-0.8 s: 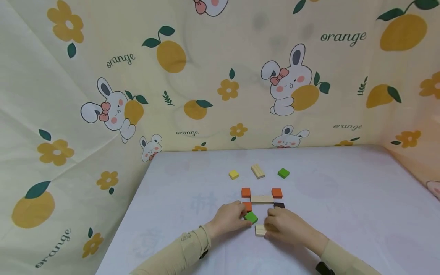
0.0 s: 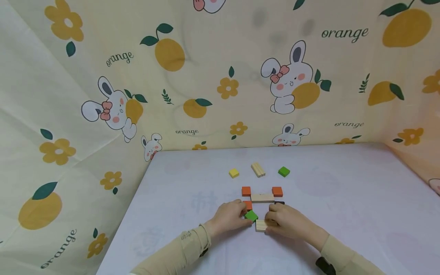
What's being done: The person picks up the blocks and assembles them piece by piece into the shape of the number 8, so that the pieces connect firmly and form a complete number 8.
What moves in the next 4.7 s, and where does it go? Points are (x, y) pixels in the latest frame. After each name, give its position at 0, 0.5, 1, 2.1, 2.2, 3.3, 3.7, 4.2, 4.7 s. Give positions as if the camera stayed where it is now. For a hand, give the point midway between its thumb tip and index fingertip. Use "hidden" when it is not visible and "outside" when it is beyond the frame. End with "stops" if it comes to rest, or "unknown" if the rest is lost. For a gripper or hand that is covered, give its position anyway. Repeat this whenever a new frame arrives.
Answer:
green square block: (284, 172) (284, 172) (284, 172) (282, 173) (281, 173) (271, 182) stops
left hand: (252, 219) (252, 220) (252, 220) (252, 220) (252, 220) (253, 221) (250, 220) (244, 201) (238, 179)
right hand: (270, 227) (279, 202) (290, 170) (287, 170) (286, 171) (275, 179) stops

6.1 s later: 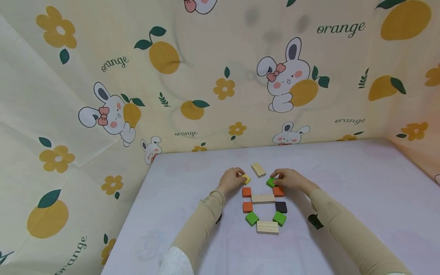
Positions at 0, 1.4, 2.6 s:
right hand: (276, 180) (272, 173) (265, 173)

